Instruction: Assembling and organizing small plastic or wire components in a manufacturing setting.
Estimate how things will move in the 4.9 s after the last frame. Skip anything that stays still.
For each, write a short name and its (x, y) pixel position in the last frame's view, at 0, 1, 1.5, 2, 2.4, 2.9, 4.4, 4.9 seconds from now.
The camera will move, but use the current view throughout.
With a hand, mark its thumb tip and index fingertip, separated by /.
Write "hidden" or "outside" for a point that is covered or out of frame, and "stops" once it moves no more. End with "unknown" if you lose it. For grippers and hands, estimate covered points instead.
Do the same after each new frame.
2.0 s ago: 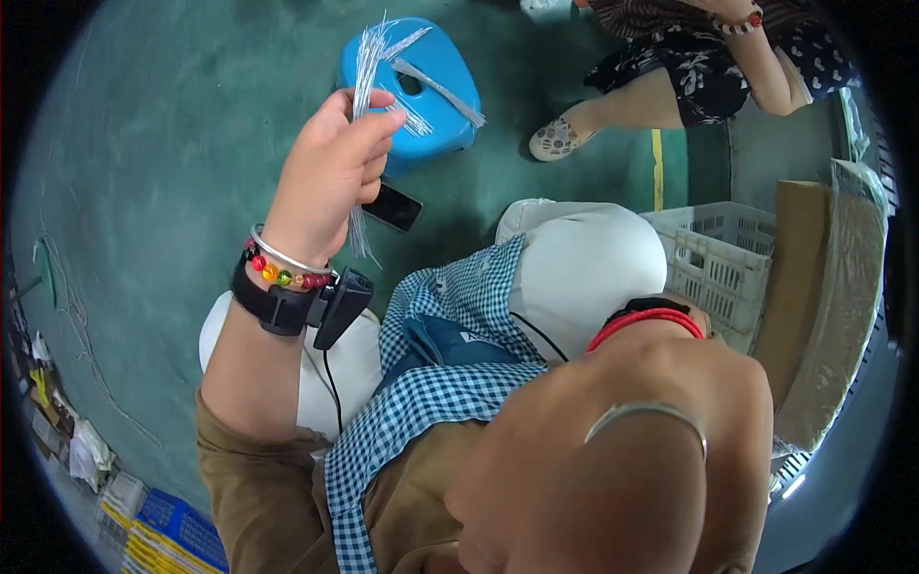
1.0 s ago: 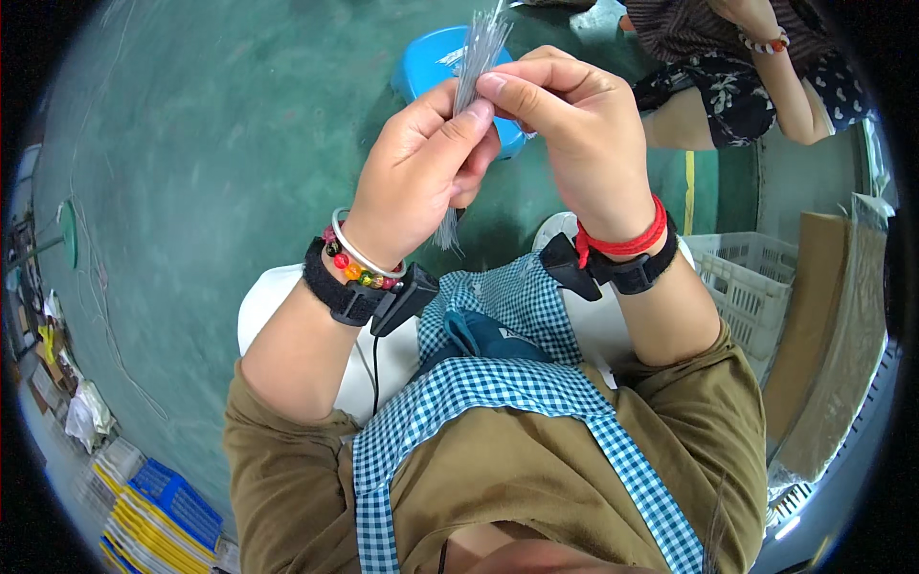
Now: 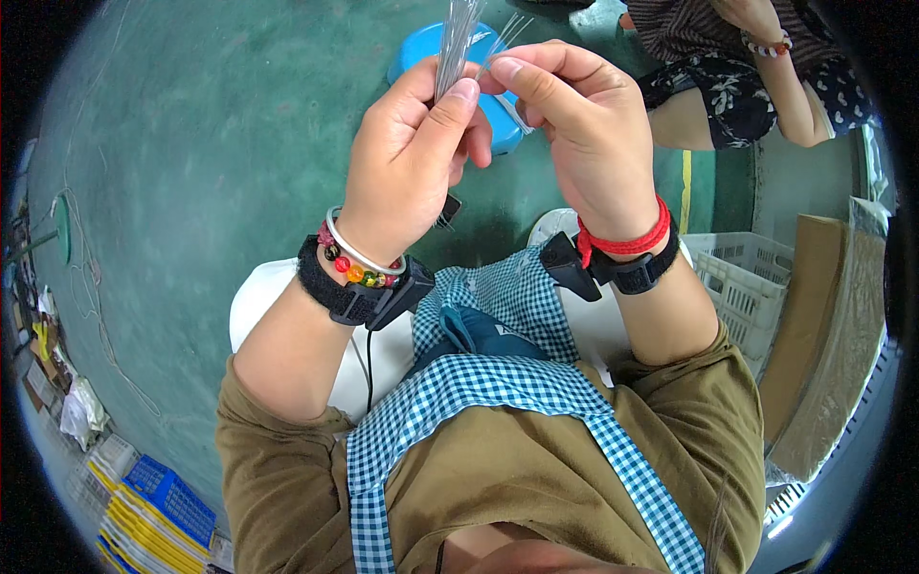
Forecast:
thick bundle of silver wires: (447, 92) (443, 87) (421, 97) (307, 92) (293, 94) (308, 85) (415, 109) (377, 85)
few thin silver wire strands: (481, 72) (484, 75) (436, 119) (397, 160) (404, 175) (499, 50) (506, 67) (455, 124)
left hand: (464, 85)/(493, 84) (470, 81)/(478, 82) (425, 59)/(445, 68) (284, 35)/(297, 37) (259, 36)/(266, 45) (282, 21)/(302, 38) (474, 98)/(486, 93) (431, 65)/(451, 64)
right hand: (509, 70)/(497, 63) (514, 63)/(502, 57) (492, 65)/(488, 63) (421, 179)/(436, 171) (451, 188)/(457, 178) (516, 92)/(513, 92) (504, 78)/(491, 79) (449, 130)/(448, 130)

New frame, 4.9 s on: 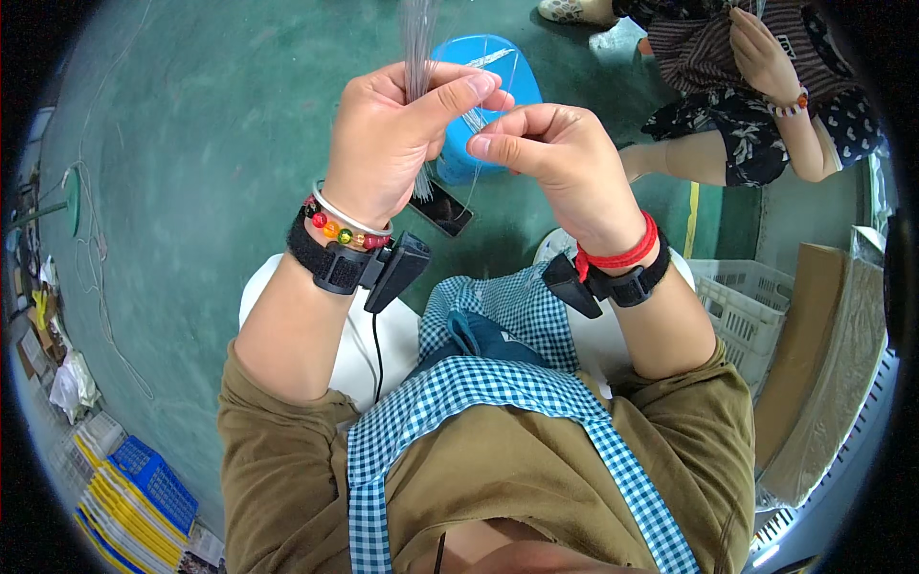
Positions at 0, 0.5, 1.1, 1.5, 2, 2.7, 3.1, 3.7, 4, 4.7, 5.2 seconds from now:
thick bundle of silver wires: (416, 92) (421, 100) (444, 114) (445, 112) (438, 110) (448, 121) (447, 126) (466, 120) (475, 113) (479, 110) (444, 127)
few thin silver wire strands: (485, 136) (477, 128) (493, 162) (492, 160) (496, 165) (505, 175) (509, 183) (527, 156) (521, 162) (506, 176) (496, 186)
left hand: (470, 80)/(486, 80) (484, 92)/(493, 96) (507, 115)/(511, 115) (507, 115)/(511, 115) (502, 106)/(503, 97) (512, 117)/(513, 111) (512, 126)/(515, 116) (523, 133)/(524, 120) (521, 139)/(520, 130) (522, 137)/(525, 128) (505, 130)/(504, 122)
right hand: (479, 142)/(477, 141) (507, 111)/(502, 103) (530, 98)/(519, 86) (532, 91)/(518, 80) (528, 93)/(514, 83) (538, 104)/(517, 91) (537, 106)/(517, 99) (548, 109)/(531, 107) (551, 111)/(541, 108) (548, 110)/(539, 114) (549, 101)/(523, 108)

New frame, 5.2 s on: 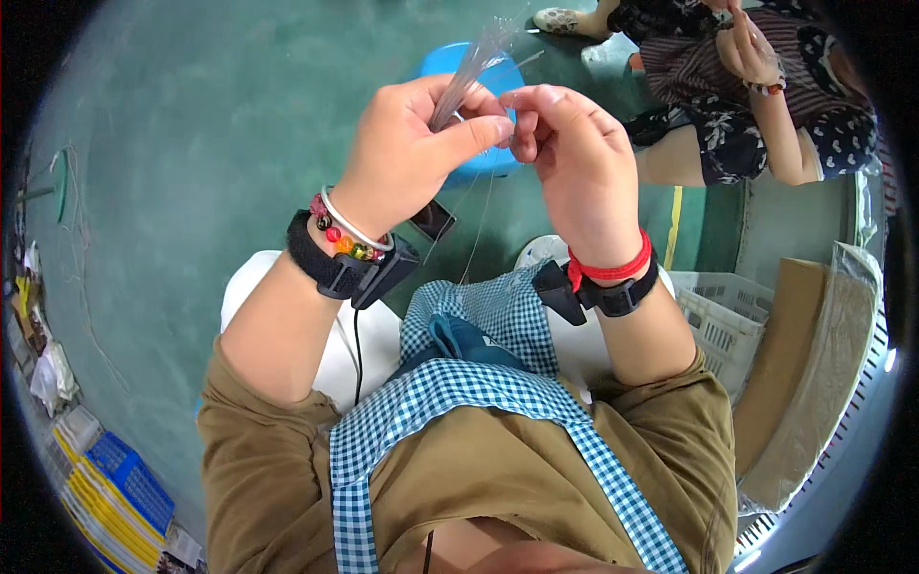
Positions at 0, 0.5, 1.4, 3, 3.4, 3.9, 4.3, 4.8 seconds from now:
thick bundle of silver wires: (439, 121) (439, 119) (443, 137) (392, 115) (399, 94) (419, 105) stops
few thin silver wire strands: (487, 178) (493, 172) (493, 90) (432, 146) (466, 133) (481, 163) stops
left hand: (497, 125)/(496, 119) (499, 124)/(500, 114) (479, 94)/(500, 109) (414, 57)/(447, 61) (455, 78)/(468, 81) (493, 111)/(486, 105) stops
right hand: (539, 98)/(515, 105) (527, 107)/(510, 98) (523, 110)/(522, 91) (471, 278)/(452, 248) (519, 131)/(515, 112) (518, 105)/(511, 97) (521, 102)/(505, 95) (519, 99)/(501, 92)

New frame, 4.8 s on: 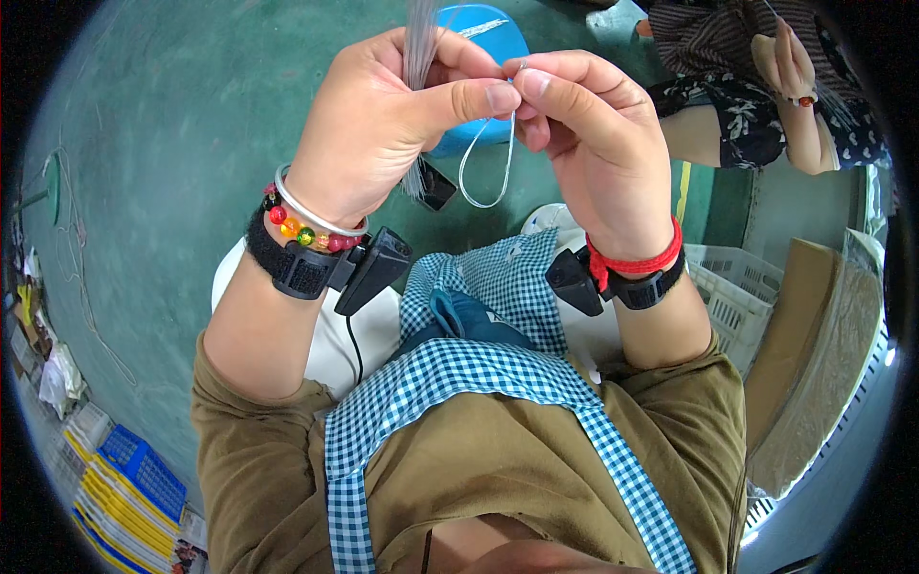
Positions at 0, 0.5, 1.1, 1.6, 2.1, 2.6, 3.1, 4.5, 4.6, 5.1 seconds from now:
thick bundle of silver wires: (415, 83) (445, 99) (452, 102) (446, 89) (447, 90) (460, 86) (442, 76) (544, 94) (537, 92) (647, 305)
few thin silver wire strands: (490, 151) (559, 74) (568, 66) (558, 56) (554, 57) (538, 63) (545, 54) (646, 99) (650, 113) (710, 282)
left hand: (507, 91)/(494, 80) (524, 109)/(517, 116) (514, 116)/(503, 94) (510, 86)/(502, 78) (502, 84)/(499, 78) (472, 68)/(480, 88) (496, 88)/(494, 66) (563, 89)/(563, 101) (577, 98)/(575, 110) (677, 299)/(659, 286)
right hand: (537, 78)/(515, 69) (638, 38)/(609, 29) unknown

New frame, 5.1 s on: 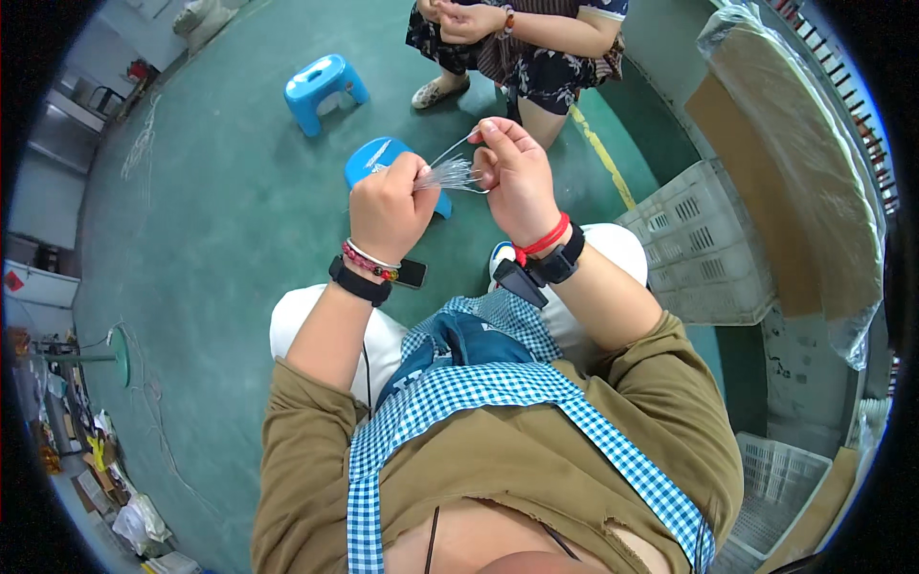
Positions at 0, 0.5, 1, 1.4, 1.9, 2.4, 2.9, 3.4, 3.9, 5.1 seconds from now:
thick bundle of silver wires: (419, 182) (374, 192) (359, 163) (370, 147) (362, 164) (357, 159) (358, 162) (342, 151) (348, 159) (315, 198)
few thin silver wire strands: (449, 151) (430, 142) (395, 113) (410, 120) (401, 129) (399, 131) (401, 128) (391, 132) (390, 136) (410, 189)
left hand: (428, 168)/(419, 172) (403, 170)/(409, 175) (368, 134)/(376, 141) (385, 139)/(390, 145) (375, 147)/(378, 160) (373, 151)/(382, 160) (378, 153)/(378, 153) (361, 140)/(365, 153) (364, 146)/(369, 157) (321, 173)/(331, 184)
right hand: (493, 124)/(485, 130) (475, 108)/(469, 116) (426, 89)/(422, 95) (436, 100)/(438, 108) (433, 107)/(432, 111) (426, 110)/(424, 113) (425, 109)/(422, 115) (422, 114)/(419, 120) (418, 122)/(417, 126) (422, 192)/(430, 192)

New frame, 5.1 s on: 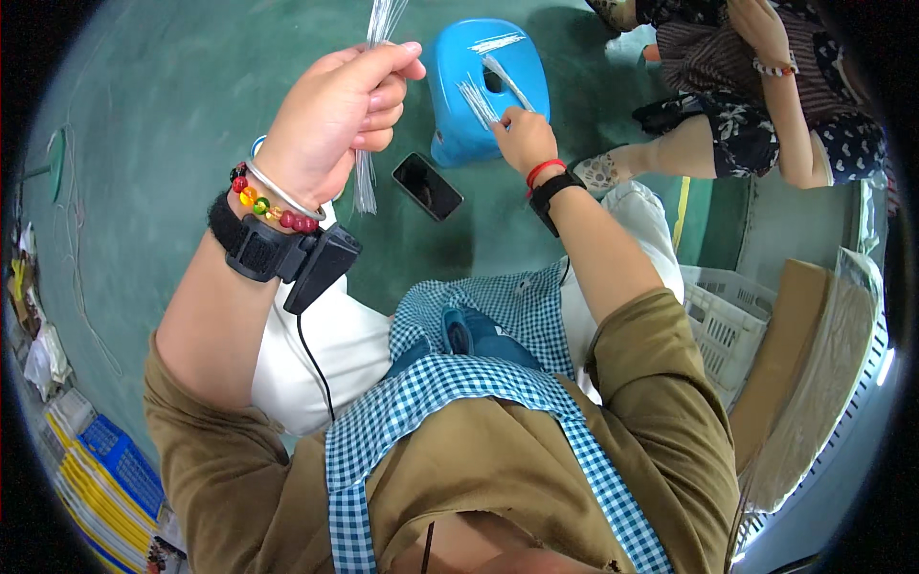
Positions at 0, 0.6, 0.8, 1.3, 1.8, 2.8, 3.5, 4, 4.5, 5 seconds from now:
thick bundle of silver wires: (369, 89) (534, 122) (561, 114) (587, 126) (541, 94) (536, 110) (536, 108) (537, 108) (528, 105) (544, 128)
few thin silver wire strands: hidden hidden hidden (636, 107) (686, 116) (584, 159) (583, 153) (581, 158) (601, 130) (619, 118)
left hand: (408, 48)/(415, 77) (555, 117)/(564, 156) (576, 119)/(586, 155) (613, 133)/(607, 168) (577, 99)/(572, 123) (604, 137)/(599, 135) (603, 126)/(600, 129) (599, 124)/(604, 129) (592, 128)/(591, 130) (591, 123)/(606, 153)
right hand: (498, 122)/(506, 126) (586, 92)/(571, 81) (622, 104)/(609, 86) (687, 110)/(668, 102) (791, 146)/(778, 132) (621, 123)/(616, 119) (627, 119)/(615, 114) unknown

